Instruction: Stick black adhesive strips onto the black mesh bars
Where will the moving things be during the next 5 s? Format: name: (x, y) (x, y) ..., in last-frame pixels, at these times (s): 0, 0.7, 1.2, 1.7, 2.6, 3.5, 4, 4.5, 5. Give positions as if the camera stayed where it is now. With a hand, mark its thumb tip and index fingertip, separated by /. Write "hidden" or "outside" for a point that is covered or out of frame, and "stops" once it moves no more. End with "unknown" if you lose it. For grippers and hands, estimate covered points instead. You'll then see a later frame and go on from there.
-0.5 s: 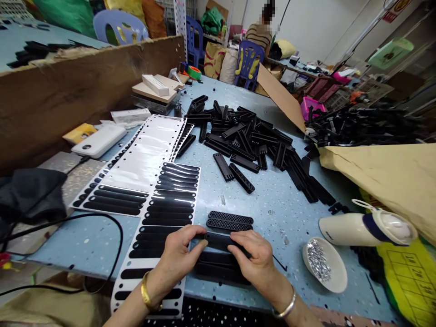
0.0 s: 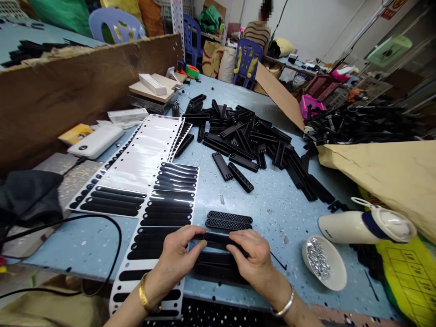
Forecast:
black adhesive strip: (218, 239) (223, 239) (224, 239) (228, 239) stops
black mesh bar: (218, 243) (223, 244) (224, 244) (228, 244) (231, 242) stops
thin black pick tool: (278, 261) (278, 261) (278, 261) (276, 257) (274, 250) (260, 247) (257, 246) (255, 240) (270, 241)
left hand: (203, 238)/(207, 233) (204, 241)/(211, 236) (205, 240)/(211, 236) (205, 239)/(210, 234) (214, 242)/(217, 232) (244, 244)/(249, 249) (244, 244)/(251, 246) (245, 245)/(252, 244) (244, 246)/(248, 253)
right hand: (231, 243)/(226, 239) (235, 244)/(232, 236) (239, 246)/(233, 237) (253, 243)/(248, 237) (273, 249)/(267, 246) (273, 250)/(272, 259) (271, 247)/(267, 254) (260, 244)/(259, 251) (282, 248)/(269, 238)

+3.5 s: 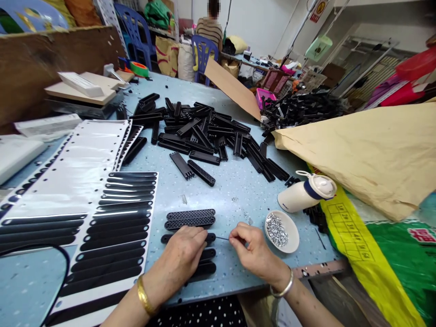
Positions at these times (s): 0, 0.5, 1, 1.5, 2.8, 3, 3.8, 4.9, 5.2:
thin black pick tool: (224, 238) (222, 239) (221, 233) (237, 230) hidden hidden hidden hidden hidden
left hand: (204, 240)/(210, 244) (204, 240)/(212, 240) (205, 241)/(214, 238) (205, 243)/(210, 248) (166, 246)/(175, 242) stops
right hand: (232, 238)/(231, 247) (231, 235)/(228, 244) (223, 235)/(221, 243) (244, 233)/(233, 227) (207, 235)/(208, 245) (207, 231)/(209, 240) (215, 229)/(217, 239) (217, 231)/(220, 242) (217, 231)/(220, 243)

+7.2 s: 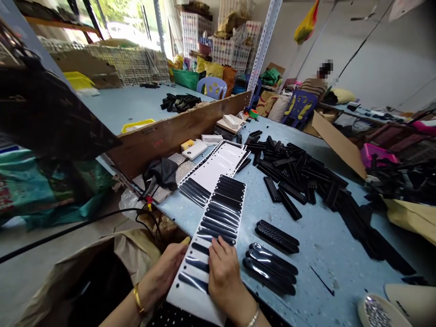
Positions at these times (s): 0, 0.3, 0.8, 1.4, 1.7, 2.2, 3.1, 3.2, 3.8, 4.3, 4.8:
black adhesive strip: hidden hidden (218, 241) (261, 224) (261, 259) (280, 263) (296, 236) (292, 238) (275, 233) stops
white sheet of black adhesive strips: (217, 234) (219, 234) (222, 229) (238, 202) stops
left hand: (195, 239)/(197, 255) (202, 251)/(202, 250) (216, 245)/(217, 249) (205, 244)/(202, 237) (242, 252)/(240, 256) (268, 252)/(263, 261) (262, 223)/(262, 220) (262, 225)/(263, 224) stops
right hand: (216, 259)/(208, 244) (215, 268)/(206, 265) (216, 241)/(212, 239) (265, 212)/(260, 215) (257, 258)/(254, 252) (299, 287)/(293, 270) (305, 245)/(301, 239) (303, 249)/(298, 243) (291, 245)/(285, 239) stops

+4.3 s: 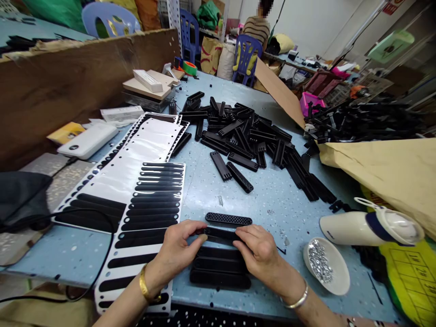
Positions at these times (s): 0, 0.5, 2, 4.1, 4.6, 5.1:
white sheet of black adhesive strips: (146, 231) (146, 231) (146, 231) hidden hidden (98, 306)

